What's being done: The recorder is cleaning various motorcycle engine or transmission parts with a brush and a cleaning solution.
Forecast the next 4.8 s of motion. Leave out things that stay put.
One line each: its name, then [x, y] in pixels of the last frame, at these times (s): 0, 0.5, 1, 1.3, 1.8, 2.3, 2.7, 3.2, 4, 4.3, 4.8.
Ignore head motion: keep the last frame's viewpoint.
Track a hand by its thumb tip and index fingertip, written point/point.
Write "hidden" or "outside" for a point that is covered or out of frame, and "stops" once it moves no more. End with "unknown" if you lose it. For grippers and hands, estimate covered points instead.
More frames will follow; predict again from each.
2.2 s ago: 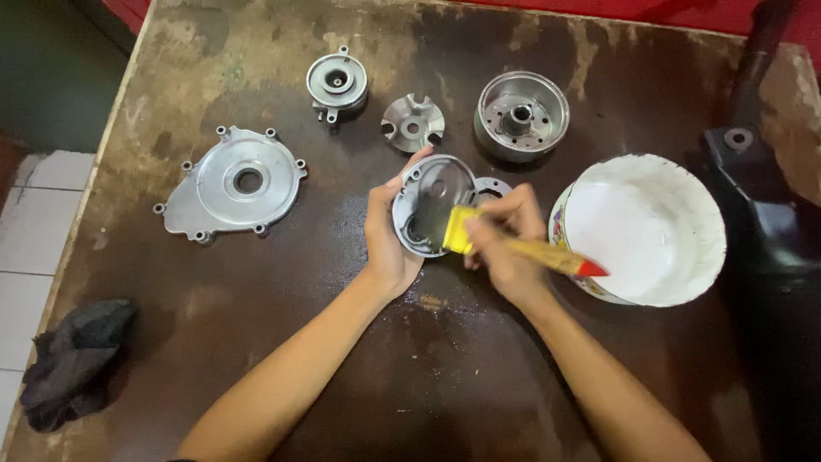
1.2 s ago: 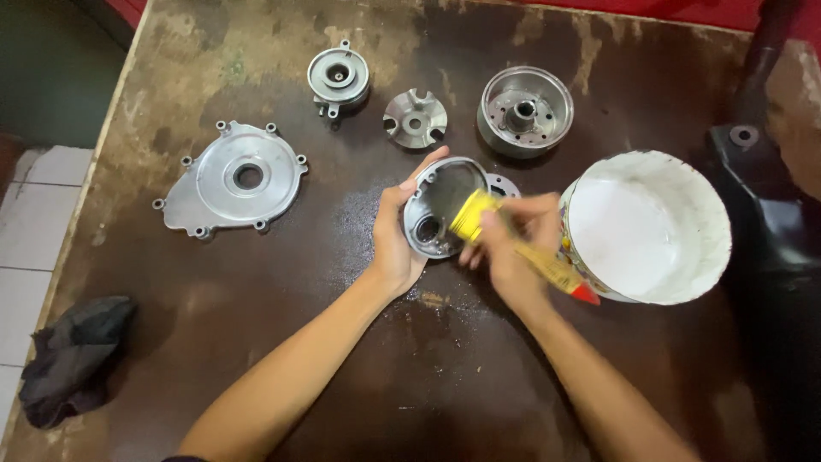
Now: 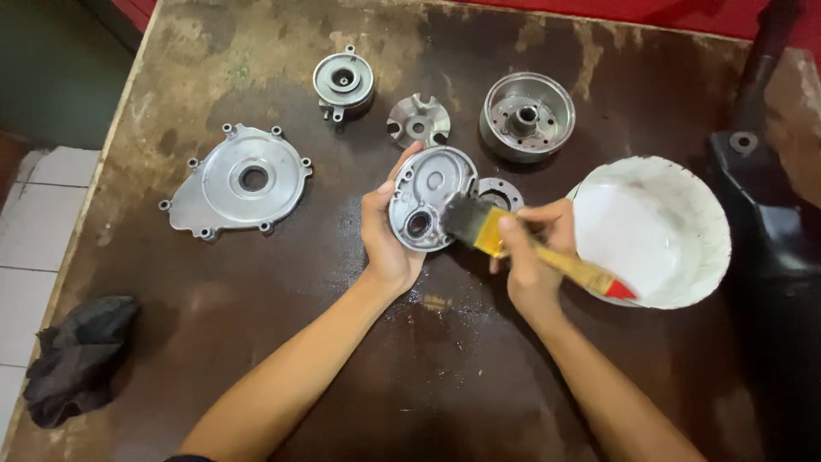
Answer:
yellow paintbrush with red tip: [536, 253] [519, 270] [503, 276] [507, 266] [510, 257] [511, 258] [504, 266] [501, 271] [519, 258] [513, 250] [511, 260]
left hand: [384, 183]/[422, 144] [375, 181]/[413, 142] [373, 181]/[412, 143] [376, 179]/[416, 141] [378, 180]/[418, 142] [381, 182]/[418, 145] [389, 183]/[428, 148] [391, 186]/[431, 148] [400, 189]/[439, 152] stops
right hand: [508, 220]/[528, 214] [481, 241]/[502, 235] [462, 251]/[482, 242] [470, 239]/[487, 230] [477, 228]/[491, 221] [481, 227]/[498, 222] [471, 240]/[492, 230] [466, 246]/[486, 234] [494, 225]/[508, 219] [493, 220]/[516, 208] [485, 228]/[508, 216]

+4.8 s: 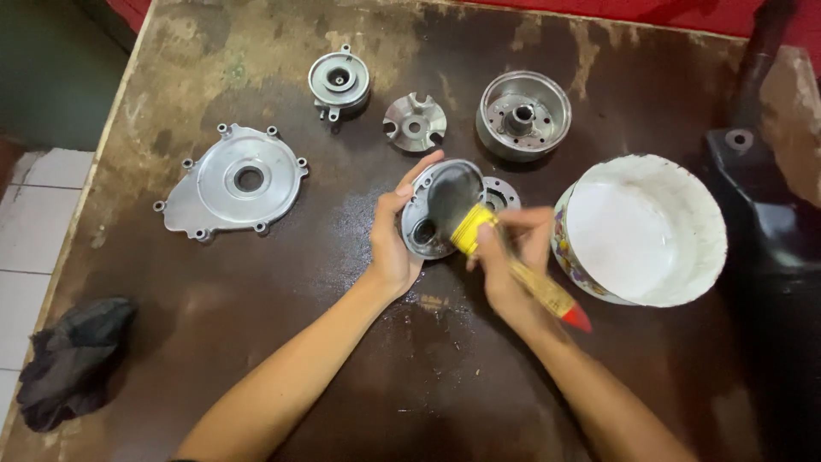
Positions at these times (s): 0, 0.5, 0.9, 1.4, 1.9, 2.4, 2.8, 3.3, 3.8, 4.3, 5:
yellow paintbrush with red tip: [509, 261] [508, 265] [519, 251] [518, 252] [511, 260] [502, 268] [521, 248] [509, 248] [510, 250] [505, 256] [519, 251]
right hand: [483, 229]/[507, 217] [477, 235]/[500, 225] [496, 217]/[514, 210] [493, 221]/[514, 213] [483, 226]/[502, 219] [471, 239]/[493, 228] [497, 216]/[516, 208] [483, 216]/[498, 208] [485, 217]/[498, 208] [476, 223]/[490, 211] [483, 225]/[492, 218]

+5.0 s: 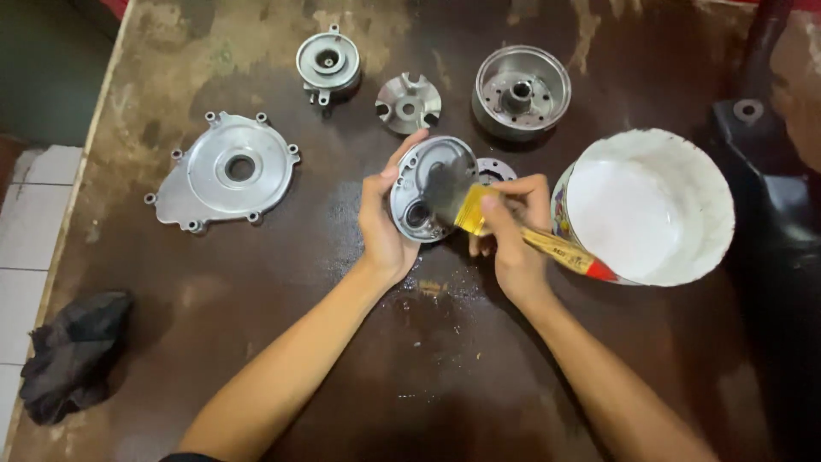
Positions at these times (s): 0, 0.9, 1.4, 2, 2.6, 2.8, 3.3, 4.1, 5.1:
yellow paintbrush with red tip: [520, 232] [528, 229] [521, 233] [512, 247] [524, 240] [528, 244] [524, 251] [512, 260] [494, 251]
right hand: [481, 207]/[490, 199] [501, 197]/[510, 188] [495, 200]/[509, 190] [479, 213]/[493, 201] [490, 208]/[504, 198] [492, 211]/[505, 202] [483, 222]/[495, 214] [465, 240]/[475, 230] [458, 231]/[471, 212]

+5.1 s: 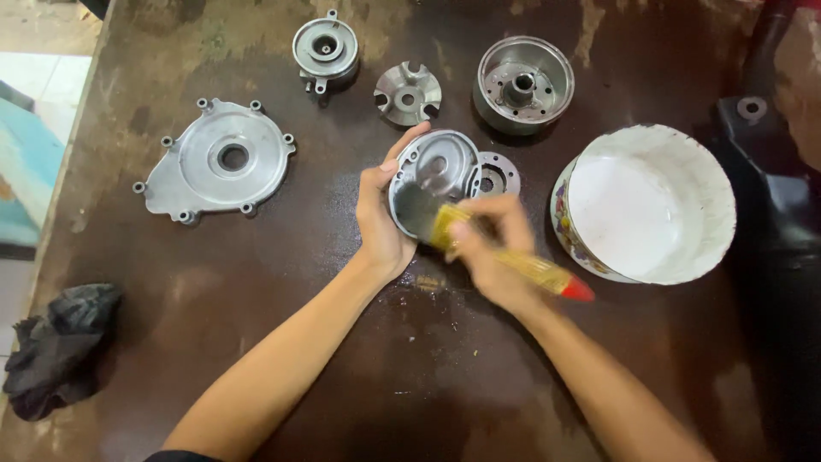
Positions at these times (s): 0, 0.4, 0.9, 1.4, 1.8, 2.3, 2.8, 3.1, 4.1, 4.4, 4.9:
yellow paintbrush with red tip: [493, 249] [491, 245] [499, 244] [506, 243] [510, 238] [511, 239] [519, 242] [515, 247] [760, 195] [537, 214] [543, 225]
left hand: [387, 163]/[428, 124] [388, 164]/[427, 125] [387, 162]/[426, 123] [389, 162]/[428, 125] [390, 162]/[429, 122] [388, 161]/[431, 124] [383, 161]/[424, 122] [380, 161]/[422, 121] [383, 155]/[432, 116] [380, 155]/[422, 112] [371, 156]/[412, 113]
right hand: [457, 228]/[470, 209] [462, 216]/[478, 198] [465, 216]/[480, 198] [474, 207]/[486, 195] [474, 208]/[479, 199] [477, 207]/[485, 197] [485, 208]/[494, 198] [477, 212]/[491, 202] [659, 145]/[669, 142] [478, 199]/[481, 190] [490, 191]/[496, 188]

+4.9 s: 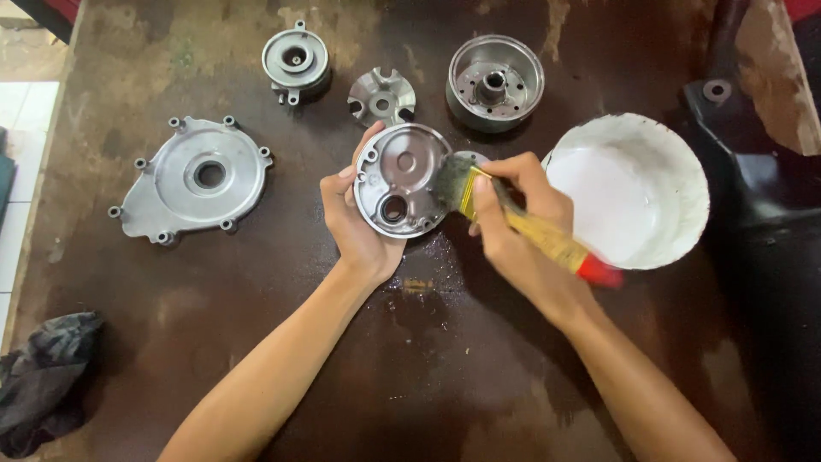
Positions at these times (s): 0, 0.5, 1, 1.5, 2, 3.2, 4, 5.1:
yellow paintbrush with red tip: [523, 223] [535, 216] [517, 237] [499, 247] [485, 260] [517, 215] [500, 229] [485, 239]
left hand: [348, 167]/[387, 121] [345, 170]/[386, 123] [344, 169]/[383, 123] [345, 172]/[384, 123] [345, 175]/[384, 127] [351, 172]/[389, 123] [364, 164]/[395, 128] [366, 166]/[406, 124]
right hand: [469, 193]/[475, 190] [464, 195]/[466, 197] [443, 227]/[440, 218] [432, 228]/[434, 217] [431, 228]/[433, 217] [457, 192]/[459, 181] [446, 209]/[447, 194] [437, 196]/[443, 179]

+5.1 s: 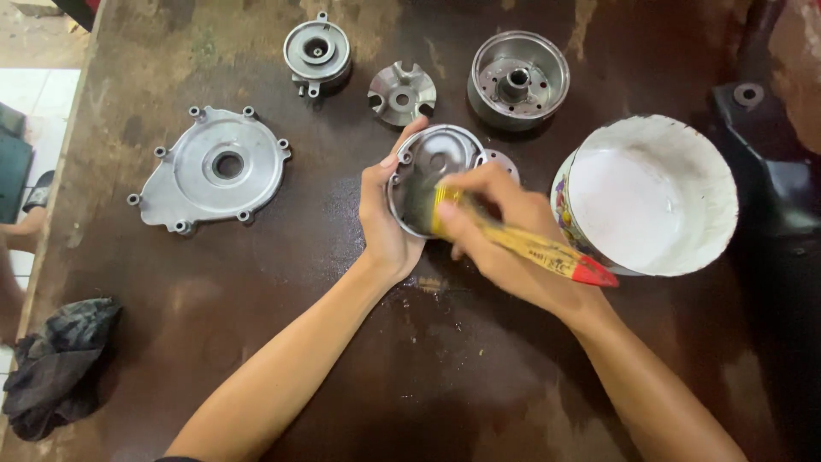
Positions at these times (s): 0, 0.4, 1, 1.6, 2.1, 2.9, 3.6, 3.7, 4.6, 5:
round silver metal gear cover: [436, 181] [439, 182] [428, 180] [427, 175] [422, 176] stops
yellow paintbrush with red tip: [505, 237] [513, 218] [516, 259] [536, 236] [523, 244] [513, 258] [523, 238] [513, 261] [532, 236] [516, 256]
left hand: [388, 159]/[429, 119] [394, 159]/[430, 119] [377, 162]/[413, 121] [374, 162]/[408, 118] [371, 164]/[404, 120] stops
right hand: [459, 191]/[465, 175] [460, 192]/[464, 178] [473, 224]/[477, 213] [511, 196]/[511, 189] [498, 202]/[500, 196] [477, 217]/[482, 213] [498, 201]/[502, 192] [463, 232]/[466, 223] [496, 202]/[502, 194] [465, 229]/[473, 219]

